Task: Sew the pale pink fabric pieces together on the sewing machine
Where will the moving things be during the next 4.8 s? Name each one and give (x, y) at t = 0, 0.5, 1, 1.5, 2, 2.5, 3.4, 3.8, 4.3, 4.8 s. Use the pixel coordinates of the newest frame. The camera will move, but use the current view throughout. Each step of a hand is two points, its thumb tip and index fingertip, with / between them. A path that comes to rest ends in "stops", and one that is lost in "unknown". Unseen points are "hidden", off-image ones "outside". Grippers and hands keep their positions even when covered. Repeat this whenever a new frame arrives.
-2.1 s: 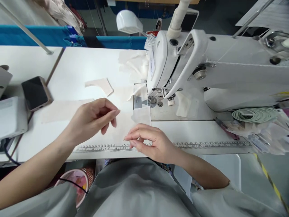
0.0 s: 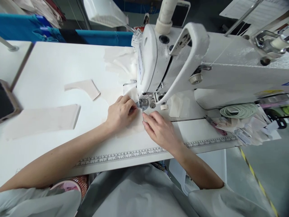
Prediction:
small sheer pale pink fabric piece: (137, 120) (136, 120) (138, 120) (138, 117) (139, 117) (139, 116) (140, 114) (140, 114) (137, 114) (137, 113)
long pale pink fabric panel: (124, 130) (120, 125) (114, 122) (115, 118) (116, 117) (116, 116) (115, 114) stops
left hand: (136, 108)/(134, 109) (136, 113)/(137, 106) (140, 125)/(140, 113) (140, 121)/(139, 109) (140, 120)/(141, 109) (140, 120)/(141, 109) (138, 119)/(141, 108) (138, 120)/(142, 109) (136, 124)/(138, 124) (137, 122)/(138, 121)
right hand: (145, 122)/(141, 117) (143, 123)/(141, 116) (143, 122)/(141, 113) (143, 118)/(140, 109) (143, 117)/(141, 109) (143, 116)/(141, 108) (156, 101)/(154, 105) (153, 103)/(154, 107) (148, 124)/(147, 122) (149, 126)/(146, 125)

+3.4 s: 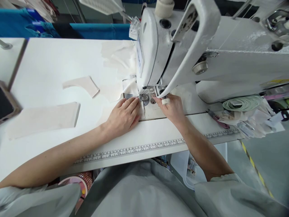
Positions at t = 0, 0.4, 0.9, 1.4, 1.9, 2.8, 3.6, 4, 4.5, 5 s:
left hand: (139, 115)/(142, 104) (140, 116)/(142, 105) (137, 120)/(139, 120) (138, 118)/(139, 117) (140, 117)/(139, 117) (140, 118)/(141, 116) (140, 118)/(142, 118) stops
right hand: (157, 96)/(155, 100) (154, 98)/(155, 103) (149, 119)/(148, 118) (150, 122)/(148, 121) (151, 122)/(146, 119) (148, 125)/(146, 121) (150, 124)/(146, 122) (150, 124)/(146, 121) stops

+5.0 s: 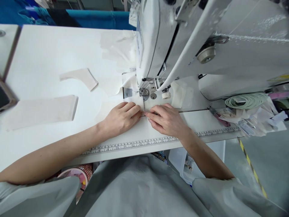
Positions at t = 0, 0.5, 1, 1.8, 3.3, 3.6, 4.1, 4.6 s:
small sheer pale pink fabric piece: (139, 103) (138, 103) (137, 103) (136, 102) (131, 84) (130, 85) (131, 74) hidden
long pale pink fabric panel: (115, 105) (115, 105) (115, 107) (115, 106) (114, 86) (114, 86) (112, 71) (119, 70)
small curved pale pink fabric piece: (84, 75) (84, 75) (84, 75) (84, 75) (84, 75) (84, 75) (84, 75) (89, 80)
left hand: (139, 115)/(139, 114) (139, 117)/(140, 114) (140, 118)/(141, 115) (140, 122)/(140, 114) (136, 102)/(140, 94) (137, 102)/(140, 93) (130, 85)/(132, 81) (102, 61)/(104, 60)
right hand: (150, 118)/(146, 114) (150, 119)/(146, 116) (150, 119)/(144, 114) (149, 118)/(144, 114) (153, 97)/(150, 95) (154, 93)/(153, 96) (155, 97)/(152, 96) (155, 100)/(152, 98)

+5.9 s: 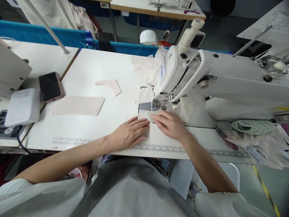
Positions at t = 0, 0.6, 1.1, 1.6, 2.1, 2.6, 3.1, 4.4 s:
long pale pink fabric panel: (78, 105) (78, 105) (78, 106) (91, 118) (113, 129) (112, 131) (112, 131) (125, 133)
left hand: (145, 139)/(151, 128) (104, 114)/(108, 112) (91, 110)/(93, 110) (101, 119)/(103, 120) (131, 152)/(134, 137) (129, 157)/(129, 137) (124, 153)/(128, 142) (133, 123)/(132, 126)
right hand: (156, 120)/(151, 117) (154, 119)/(152, 113) (157, 118)/(152, 113) (158, 118)/(152, 113) (158, 120)/(151, 115) (156, 123)/(150, 118) (155, 124)/(148, 120) (143, 145)/(133, 142)

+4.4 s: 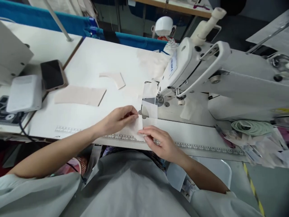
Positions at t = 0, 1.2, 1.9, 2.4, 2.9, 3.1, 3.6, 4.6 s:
small curved pale pink fabric piece: (150, 110) hidden hidden hidden (152, 117) (149, 113) stops
long pale pink fabric panel: (129, 125) (145, 114) (145, 113) (141, 115) (139, 111) (132, 112) (136, 113) (137, 109)
left hand: (137, 116)/(136, 119) (152, 104)/(151, 105) (152, 104)/(151, 105) (153, 104)/(152, 105) (143, 104)/(142, 101) (131, 104)/(129, 99) (140, 112)/(145, 111) (126, 102)/(130, 100)
right hand: (147, 138)/(137, 134) (160, 118)/(156, 120) (162, 115)/(157, 114) (158, 113)/(156, 107) (160, 112)/(156, 107) stops

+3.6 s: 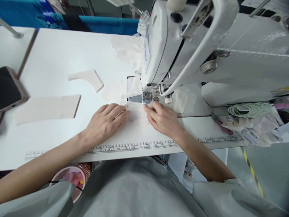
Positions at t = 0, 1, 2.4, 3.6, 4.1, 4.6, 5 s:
long pale pink fabric panel: (121, 118) (122, 113) (122, 110) stops
small sheer pale pink fabric piece: (182, 101) (182, 101) (182, 101) (182, 101) (193, 102) (192, 102) (197, 101)
left hand: (124, 117)/(130, 114) (105, 108)/(110, 104) (133, 129)/(138, 124) (134, 132)/(146, 125) (185, 109)/(185, 106) (186, 102)/(187, 104) (193, 107)/(193, 104)
right hand: (150, 112)/(144, 106) (150, 113)/(144, 106) (150, 112)/(144, 106) (191, 102)/(184, 100) (199, 103)/(196, 99) (199, 107)/(195, 98) (204, 98)/(197, 94)

